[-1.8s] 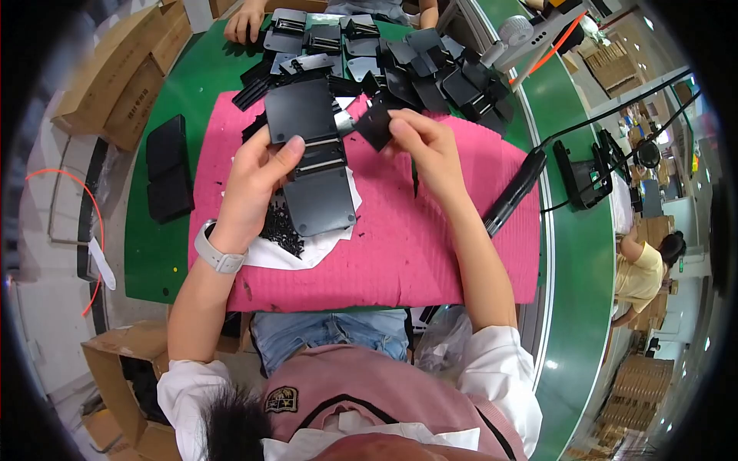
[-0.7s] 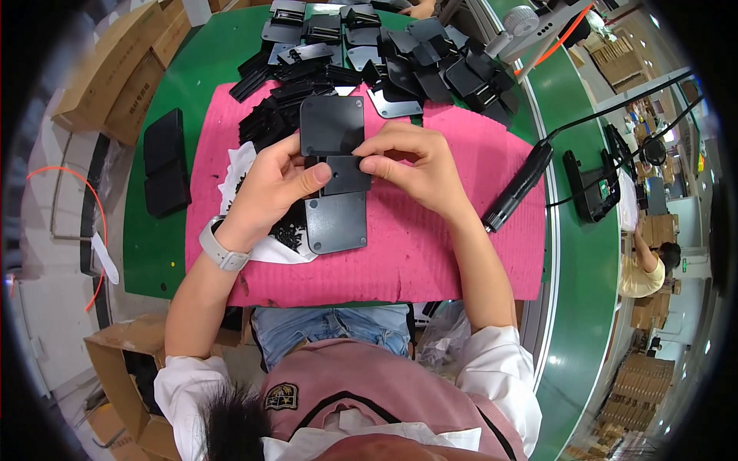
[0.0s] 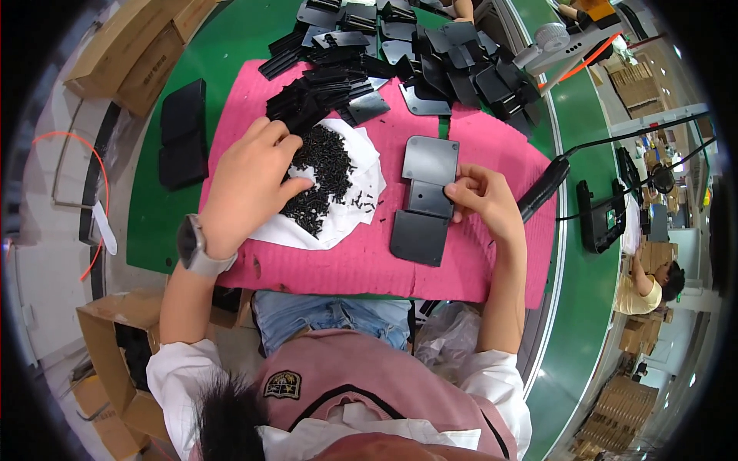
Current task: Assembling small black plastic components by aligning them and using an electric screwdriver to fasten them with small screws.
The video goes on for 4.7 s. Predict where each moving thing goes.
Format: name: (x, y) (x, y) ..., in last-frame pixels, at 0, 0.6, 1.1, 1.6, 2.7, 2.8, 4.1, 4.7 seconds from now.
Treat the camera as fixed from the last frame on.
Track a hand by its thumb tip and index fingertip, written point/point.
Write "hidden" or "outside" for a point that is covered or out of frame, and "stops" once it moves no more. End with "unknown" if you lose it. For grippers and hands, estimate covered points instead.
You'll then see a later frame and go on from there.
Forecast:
black electric screwdriver: (543, 189) (533, 201) (551, 181) (571, 201) (577, 177) (575, 178) (571, 194) (564, 206)
left hand: (300, 174)/(296, 151) (295, 147)/(293, 143) (365, 175)/(368, 177) (400, 211)/(403, 201) (408, 199)/(398, 187) (408, 199)/(398, 186) (395, 189)/(396, 171) (409, 202)/(413, 186)
right hand: (448, 186)/(444, 176) (550, 179)/(567, 178) (554, 167)/(533, 139) (614, 207)/(595, 149) (478, 163)/(489, 132) (477, 164)/(487, 132) (605, 201)/(587, 152) (598, 217)/(585, 170)

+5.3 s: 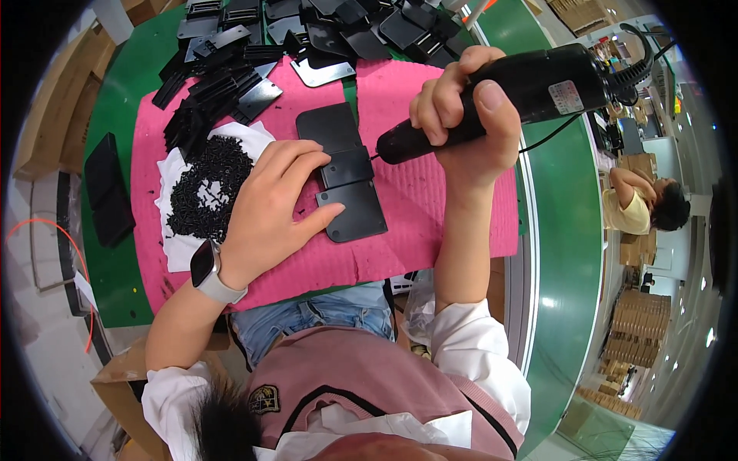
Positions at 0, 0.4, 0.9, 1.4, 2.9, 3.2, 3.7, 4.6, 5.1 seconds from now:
black electric screwdriver: (498, 101) (474, 83) (488, 95) (469, 86) (487, 145) stops
black hinged plate assembly: (343, 172) (341, 172) (346, 173) (340, 172) (318, 183) (98, 343) (158, 404) hidden hidden
black hinged plate assembly: hidden hidden hidden hidden hidden hidden hidden (251, 68) (205, 132)
left hand: (326, 206)/(326, 160) (321, 197)/(325, 164) (322, 194)/(326, 166) (319, 193)/(322, 166) (290, 211)/(286, 157) (90, 357)/(85, 334) (156, 424)/(158, 420) (247, 109)/(257, 95) (170, 120)/(193, 103)
right hand: (490, 91)/(457, 58) (421, 86)/(412, 65) (435, 91)/(420, 66) (429, 91)/(413, 69) (441, 208)/(376, 207) (346, 229)/(321, 219) (298, 213)/(289, 199) (324, 85)/(312, 54) (271, 111)/(261, 93)

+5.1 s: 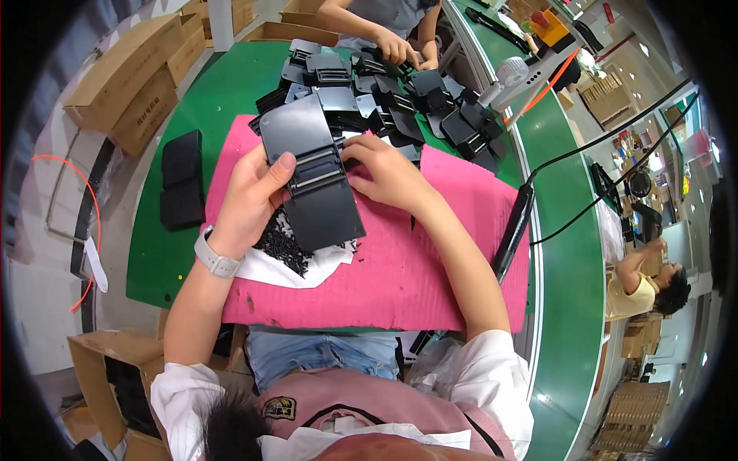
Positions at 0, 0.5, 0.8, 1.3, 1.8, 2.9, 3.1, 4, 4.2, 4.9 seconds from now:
black electric screwdriver: (513, 232) (513, 232) (513, 232) (513, 232) (513, 232) (513, 191) (554, 226) (519, 247) (530, 239) (519, 233)
black hinged plate assembly: (311, 173) (319, 190) (332, 207) (382, 246) (383, 262) stops
small black plastic cover: hidden (370, 158) (336, 209) (386, 238) (387, 257) stops
left hand: (289, 150)/(303, 145) (306, 163)/(320, 158) (342, 188)/(346, 184) (269, 187)/(259, 176) (280, 206)/(271, 202) (306, 182)/(307, 194) (350, 207)/(350, 215) (377, 241)/(380, 236) (371, 230)/(365, 221) (372, 250)/(365, 240)
right hand: (351, 173)/(348, 156) (375, 188)/(378, 165) (363, 224)/(359, 200) (401, 254)/(405, 233) (408, 272)/(407, 251) (494, 186)/(495, 167) (538, 203)/(531, 156) (569, 251)/(554, 206) (533, 243)/(512, 199) (465, 243)/(468, 221)

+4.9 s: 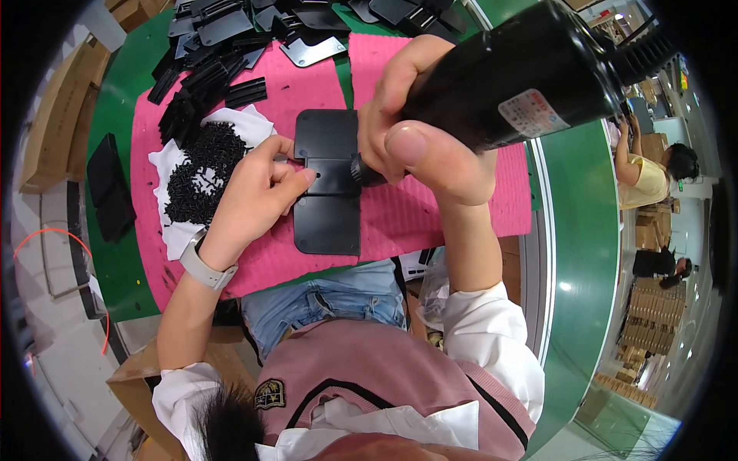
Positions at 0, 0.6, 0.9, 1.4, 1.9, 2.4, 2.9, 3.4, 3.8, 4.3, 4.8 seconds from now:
black electric screwdriver: (490, 92) (530, 94) (459, 110) (506, 121) (517, 124) (504, 121) (488, 116) (463, 108) (441, 72) (433, 78) (475, 84)
black hinged plate assembly: (327, 182) (328, 211) (327, 220) (329, 195) (329, 195) (329, 195) (329, 195) (331, 182) (333, 186) (331, 188) (333, 179)
small black plastic cover: (333, 176) hidden hidden hidden hidden hidden (317, 177) (330, 177) (334, 178) (333, 180) (338, 172)
left hand: (310, 173)/(303, 163) (260, 153)/(272, 144) (233, 145)/(264, 128) (269, 167)/(278, 174) (269, 173)/(276, 168) (284, 199)/(288, 196) (293, 200)/(285, 162) (310, 180)/(305, 160) (314, 185)/(304, 170) (313, 183)/(300, 168) (314, 185)/(299, 149)
right hand: (390, 128)/(394, 94) (400, 176)/(406, 96) (345, 159)/(344, 90) (475, 112)/(441, 58) (524, 124)/(488, 67) (511, 135)/(468, 74) (555, 111)/(479, 36) (397, 117)/(361, 55) (306, 121)/(301, 74) (297, 152)/(291, 86) (481, 58)/(418, 10)

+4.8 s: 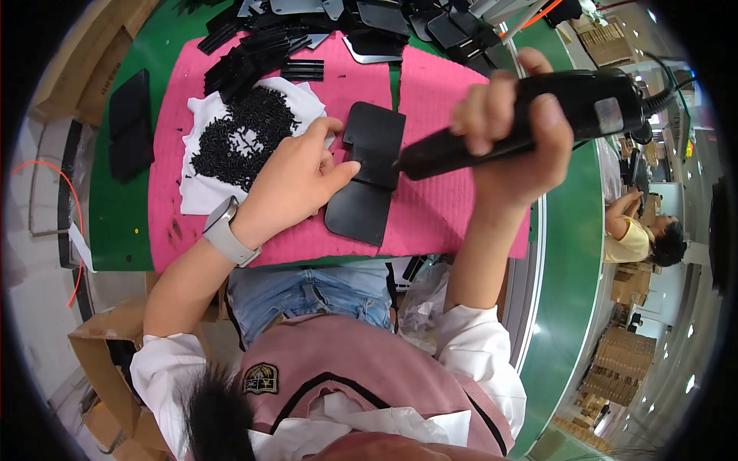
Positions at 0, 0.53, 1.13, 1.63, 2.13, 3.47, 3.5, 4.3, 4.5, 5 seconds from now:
black electric screwdriver: (525, 121) (507, 134) (507, 134) (507, 134) (507, 134) (507, 134) (507, 134) (507, 134) (507, 134) (493, 144)
black hinged plate assembly: (367, 173) (371, 176) (238, 249) (118, 381) hidden hidden hidden hidden hidden hidden
black hinged plate assembly: hidden hidden hidden hidden (371, 5) (253, 90) (254, 91) (334, 149) (408, 159) (400, 160)
small black plastic cover: hidden hidden hidden hidden hidden (345, 53) (344, 49) (343, 143) (414, 151) (407, 155)
left hand: (352, 174)/(342, 137) (368, 184)/(384, 146) (230, 230)/(182, 174) (104, 401)/(111, 401) (50, 260)/(49, 249) (235, 68)/(259, 67) (239, 70)/(263, 68) (290, 126)/(296, 104) (298, 101)/(302, 87) (343, 78)/(333, 72)
right hand: (546, 105)/(505, 52) (405, 176)/(380, 128) (370, 236)/(338, 233) (354, 155)/(352, 152) (380, 19)/outside (358, 65)/(365, 46) (357, 67)/(367, 46) (370, 175)/(375, 147) (426, 180)/(432, 159) (513, 111)/(535, 113)

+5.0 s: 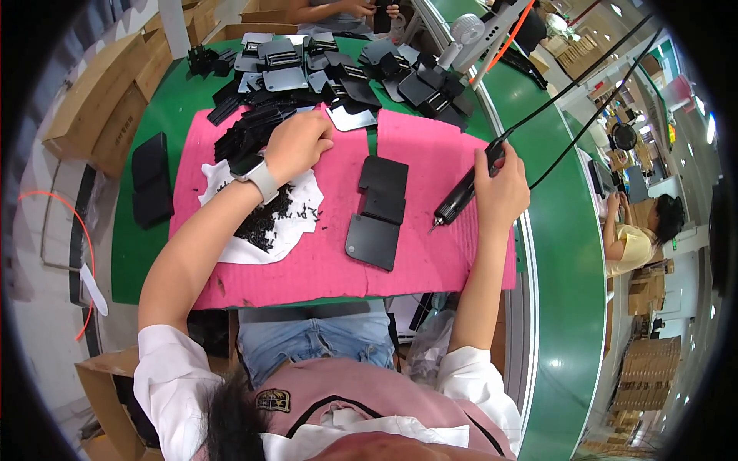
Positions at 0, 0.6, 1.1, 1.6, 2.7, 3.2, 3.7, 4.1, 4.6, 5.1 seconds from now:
black electric screwdriver: (467, 187) (458, 168) (474, 145) (476, 167) (470, 179) (476, 170) (492, 154) (481, 143) (493, 164) (498, 182)
left hand: (331, 145)/(323, 140) (316, 188)/(326, 202) (327, 154)/(325, 154) (321, 220)/(321, 208) (340, 217)/(343, 206) (343, 226)/(344, 210) (358, 196)/(350, 177) (370, 197)/(359, 192) (366, 185)/(358, 176) (376, 204)/(375, 207)
right hand: (479, 153)/(500, 151) (459, 149)/(460, 154) (471, 131)/(453, 108) (465, 163)/(452, 135) (558, 192)/(492, 113) (544, 188)/(502, 124) (522, 139)/(489, 105) (440, 146)/(427, 107) (512, 167)/(472, 111) (560, 176)/(529, 122)

